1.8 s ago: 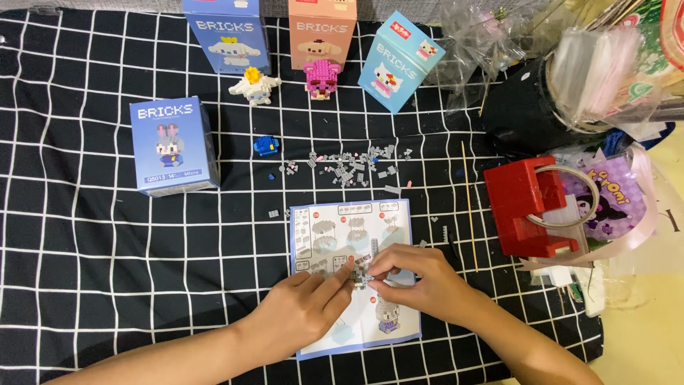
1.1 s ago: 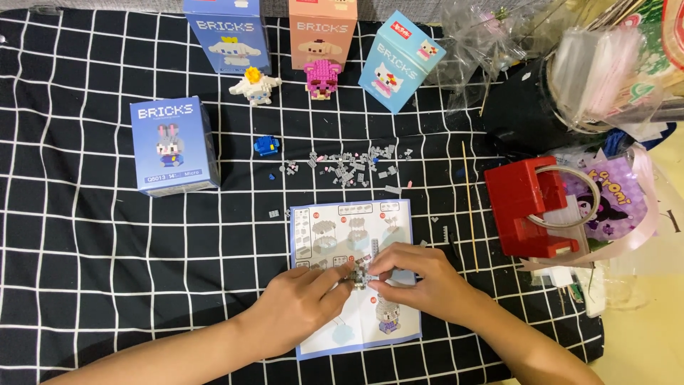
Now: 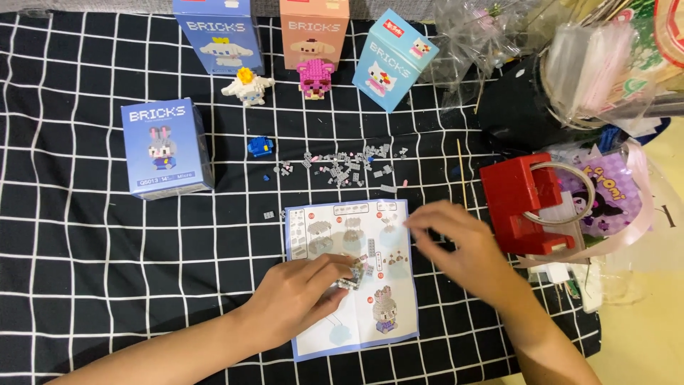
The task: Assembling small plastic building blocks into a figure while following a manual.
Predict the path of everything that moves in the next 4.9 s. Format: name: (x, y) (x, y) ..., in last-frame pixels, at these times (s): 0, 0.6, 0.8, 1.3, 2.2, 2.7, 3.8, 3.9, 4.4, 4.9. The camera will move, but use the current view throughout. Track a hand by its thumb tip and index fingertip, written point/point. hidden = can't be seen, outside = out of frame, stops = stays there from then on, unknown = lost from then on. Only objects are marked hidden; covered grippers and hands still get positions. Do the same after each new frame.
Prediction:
flat grey brick strip: (388, 188) (388, 188) (388, 188) (388, 188) (343, 289) (342, 289) hidden hidden hidden hidden
left hand: (345, 289)/(346, 278) (350, 293)/(347, 261) (345, 288)/(348, 260) (341, 299)/(353, 269) (338, 302)/(347, 266) (337, 302)/(346, 266) (339, 299)/(345, 267) (339, 300)/(345, 266) (338, 300)/(346, 266) (339, 299)/(346, 272)
right hand: (415, 237)/(405, 226) (434, 247)/(421, 237) (447, 241)/(432, 235) (420, 221)/(407, 203) (355, 303)/(348, 295) (352, 301)/(346, 291) (351, 296)/(340, 286) stops

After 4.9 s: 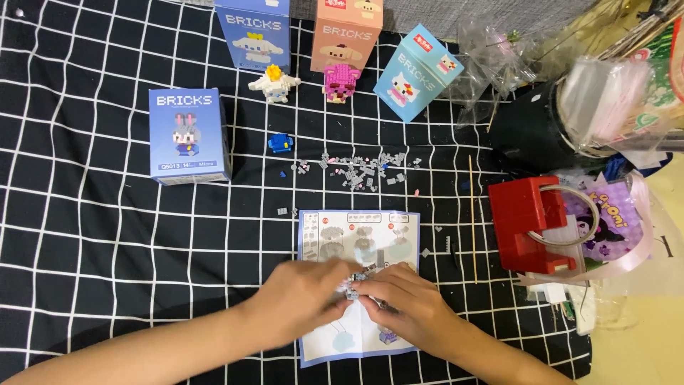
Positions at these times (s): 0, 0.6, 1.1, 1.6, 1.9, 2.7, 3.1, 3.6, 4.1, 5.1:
left hand: (347, 301)/(356, 274) (345, 332)/(353, 297) (342, 335)/(350, 300) (338, 330)/(349, 300) (340, 331)/(349, 299) (318, 313)/(348, 295) (315, 311)/(340, 297) (323, 312)/(340, 300) (325, 311)/(338, 302) (342, 308)/(348, 305)
right hand: (360, 300)/(354, 286) (361, 299)/(363, 295) (362, 298)/(362, 296) (361, 296)/(363, 293) (364, 294)/(365, 289) (362, 299)/(357, 280) (365, 301)/(351, 273) (373, 290)/(361, 268) (369, 296)/(374, 281) (375, 296)/(371, 285)

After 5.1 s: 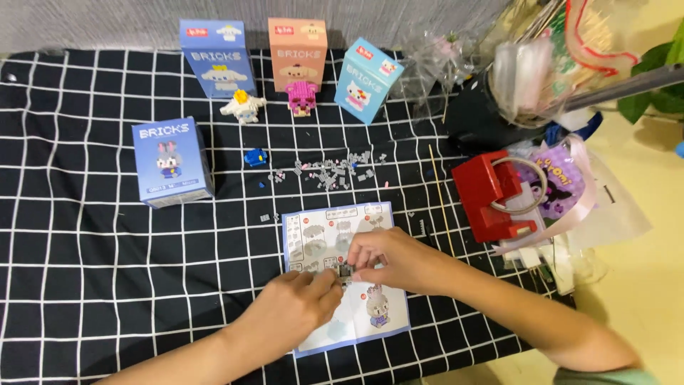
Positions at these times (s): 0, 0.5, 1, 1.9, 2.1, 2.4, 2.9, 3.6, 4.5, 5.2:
long thin grey brick strip: (422, 227) (422, 227) (422, 227) (422, 227) (423, 231) (397, 238) (338, 268) hidden hidden hidden
left hand: (327, 297)/(331, 293) (322, 295)/(332, 289) (338, 308)/(353, 282) (313, 294)/(340, 280) (313, 289)/(333, 279) (315, 287)/(328, 278) (315, 287)/(331, 280) (313, 285)/(333, 276) (307, 284)/(333, 275) (313, 295)/(332, 282)
right hand: (354, 280)/(349, 271) (355, 290)/(342, 267) (375, 215)/(357, 207) (420, 243)/(415, 225) (422, 244)/(418, 224) (398, 249)/(394, 234) (342, 282)/(334, 261) (338, 278)/(339, 266) (361, 288)/(338, 269) (390, 210)/(383, 194)

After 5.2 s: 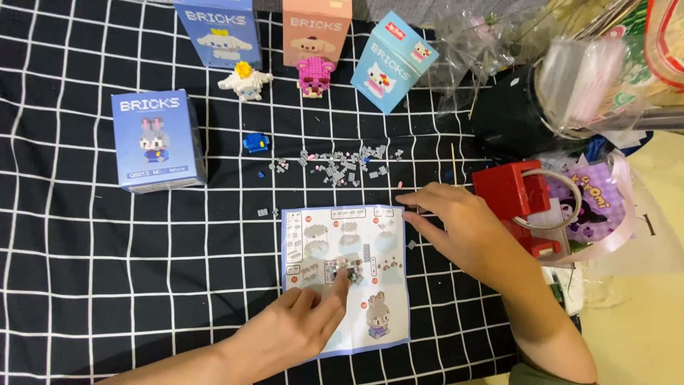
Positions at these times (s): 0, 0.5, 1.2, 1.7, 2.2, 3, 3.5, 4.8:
wide grey rectangular brick plate: (367, 251) (366, 253) (355, 270) (348, 273) hidden hidden hidden hidden
small square grey brick plate: (411, 245) hidden hidden hidden hidden hidden hidden (396, 258)
left hand: (314, 304)/(335, 291) (313, 299)/(344, 283) (310, 303)/(344, 287) (309, 302)/(345, 287) (311, 300)/(343, 284) (322, 305)/(348, 282) (334, 301)/(350, 280) (333, 313)/(354, 285)
right hand: (406, 219)/(399, 198) (372, 264)/(371, 250) (360, 299)/(355, 276) (352, 288)/(350, 273) (373, 289)/(348, 274) (348, 274)/(349, 274) (352, 260)/(363, 275) (406, 271)/(394, 259)

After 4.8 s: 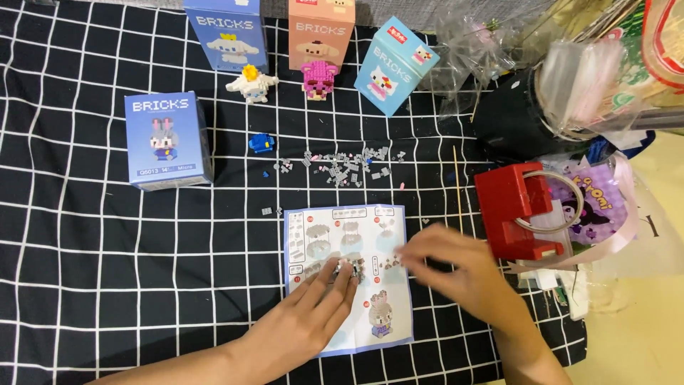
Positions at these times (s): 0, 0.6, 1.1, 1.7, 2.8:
small square grey brick plate: (399, 257) (376, 269) (366, 269) (359, 267) (354, 267)
right hand: (408, 269)/(396, 257) (384, 281)/(369, 263) (372, 281)/(366, 271) (368, 274)/(359, 267) (363, 278)/(352, 264)

